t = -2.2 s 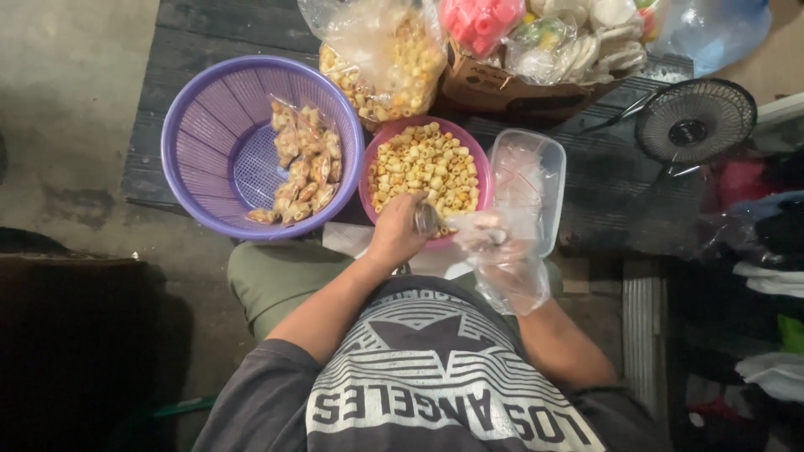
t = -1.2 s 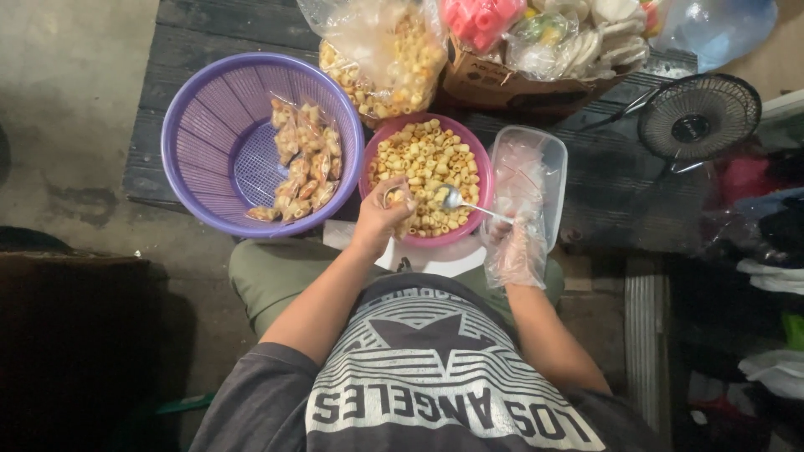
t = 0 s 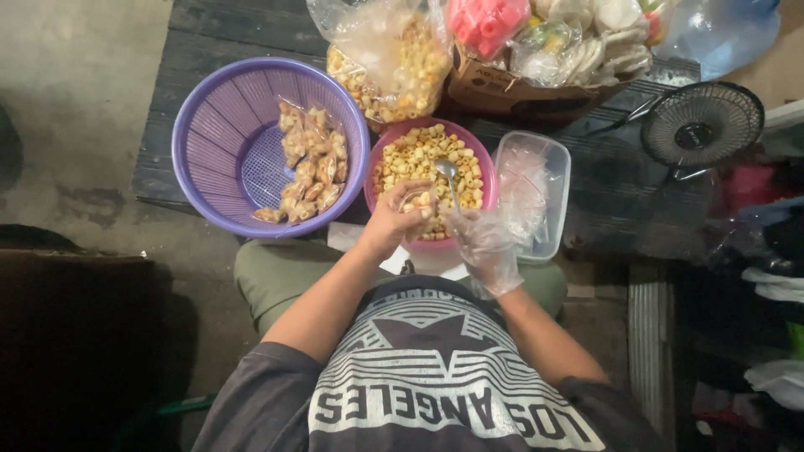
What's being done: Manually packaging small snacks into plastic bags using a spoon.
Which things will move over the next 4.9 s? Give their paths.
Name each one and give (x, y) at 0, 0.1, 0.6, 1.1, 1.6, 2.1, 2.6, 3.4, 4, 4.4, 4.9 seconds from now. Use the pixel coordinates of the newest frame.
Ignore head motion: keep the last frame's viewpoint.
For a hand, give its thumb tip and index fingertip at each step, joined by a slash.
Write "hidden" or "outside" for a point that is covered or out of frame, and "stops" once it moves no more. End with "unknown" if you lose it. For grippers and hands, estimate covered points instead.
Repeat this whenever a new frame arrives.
small clear plastic snack bag: (420, 210) (423, 212) (430, 214) (434, 219) (437, 223) (433, 217) (256, 116) (271, 115) (275, 121) (280, 111) (280, 111)
small clear plastic snack bag: hidden hidden hidden hidden hidden hidden hidden hidden hidden (535, 210) (541, 192)
left hand: (430, 212)/(429, 180) (429, 206)/(429, 186) (426, 206)/(427, 200) (445, 232)/(441, 207) (442, 216)/(442, 212) (427, 211)/(427, 206) (252, 117)/(240, 120) (268, 104)/(273, 125) (291, 123)/(281, 123) (304, 131)/(301, 111) (431, 206)/(432, 187)
right hand: (451, 240)/(451, 234) (444, 243)/(444, 231) (438, 225)/(444, 214) (442, 214)/(449, 216) (440, 213)/(444, 215) (458, 208)/(455, 212) (495, 199)/(478, 210) (504, 206)/(496, 213) (583, 211)/(581, 212) (529, 221)/(539, 223) (538, 197)/(551, 192)

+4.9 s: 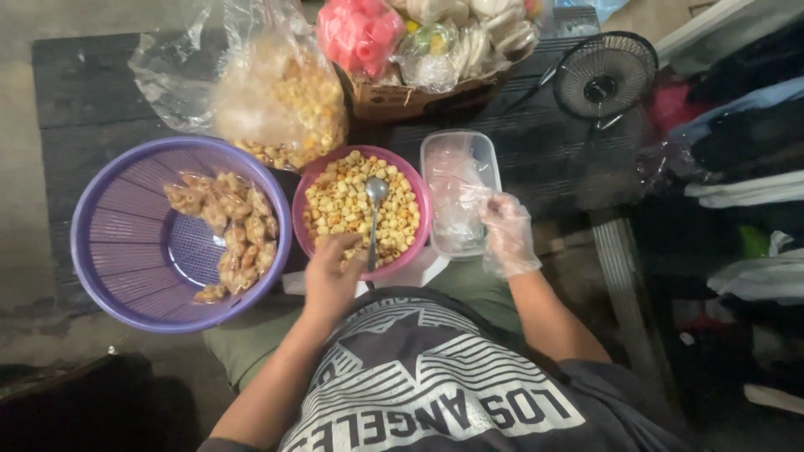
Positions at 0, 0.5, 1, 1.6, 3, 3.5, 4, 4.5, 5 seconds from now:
small clear plastic snack bag: (471, 198) (407, 238) (398, 245) (400, 250) (386, 252) stops
left hand: (363, 254)/(358, 237) (397, 242)/(399, 238) (393, 246)/(398, 249) (392, 253)/(396, 252) (379, 254)/(387, 254) (388, 258)/(389, 253) stops
right hand: (470, 204)/(481, 195) (415, 226)/(415, 217) (401, 240)/(403, 233) (407, 235)/(411, 228) (382, 241)/(385, 240) (380, 241)/(381, 239) (381, 246)/(382, 244) (381, 248)/(382, 246) (364, 259)/(364, 250)

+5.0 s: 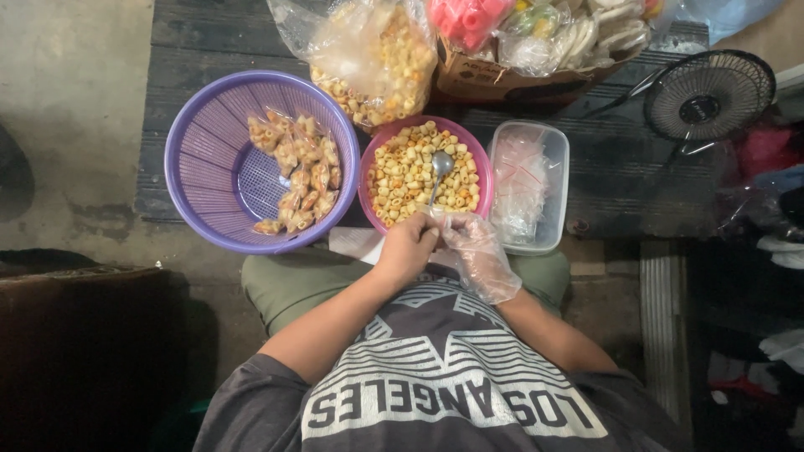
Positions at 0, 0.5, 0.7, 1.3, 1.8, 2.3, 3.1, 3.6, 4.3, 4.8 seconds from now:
left hand: (435, 231)/(437, 229) (434, 232)/(433, 231) (435, 232)/(432, 231) (437, 233)/(436, 232) (434, 231)/(432, 235) (435, 229)/(434, 237) (439, 236)/(443, 220) (437, 235)/(437, 226) (437, 231)/(439, 223) (443, 252)/(442, 227)
right hand: (420, 224)/(420, 216) (429, 223)/(428, 217) (424, 219)/(426, 219) (426, 220)/(432, 225) (432, 224)/(439, 221) (433, 242)/(429, 219) (430, 229)/(434, 225) (442, 232)/(445, 227) (431, 244)/(433, 231) (438, 248)/(433, 234)

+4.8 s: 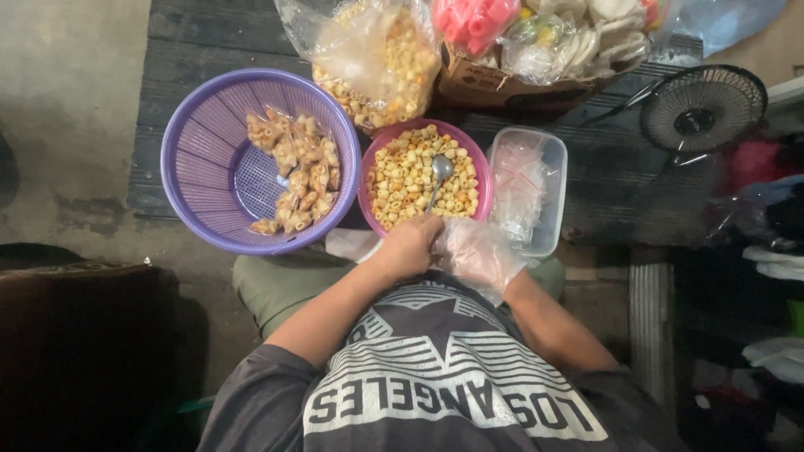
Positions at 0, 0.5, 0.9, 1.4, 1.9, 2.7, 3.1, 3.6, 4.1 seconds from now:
metal spoon: (436, 188) (436, 188) (437, 191) (457, 190) (478, 181) (454, 199) (462, 211) (477, 215) (483, 218)
small clear plastic snack bag: (438, 240) (425, 235) (396, 221) stops
left hand: (441, 257)/(440, 232) (430, 252)/(424, 231) (412, 224)/(401, 208) (410, 227)/(400, 207) (410, 229)/(402, 211) (409, 232)/(402, 213) (411, 232)/(402, 213) stops
right hand: (435, 252)/(430, 238) (443, 257)/(431, 245) (431, 243)/(427, 239) (452, 223)/(449, 209) (464, 208)/(462, 200) (469, 211)/(468, 212) (492, 216)/(488, 221) (527, 207)/(510, 210) (522, 221)/(508, 221)

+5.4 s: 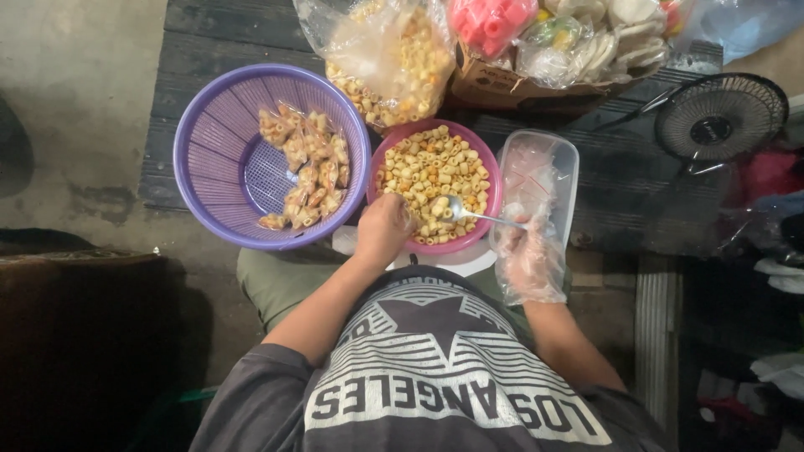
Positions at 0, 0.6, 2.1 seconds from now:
metal spoon: (480, 217) (464, 224) (486, 208)
left hand: (414, 222)/(403, 204) (428, 233)/(419, 210) (428, 214)/(419, 191)
right hand: (546, 213)/(523, 218) (503, 218)/(505, 223) (522, 210)/(513, 218)

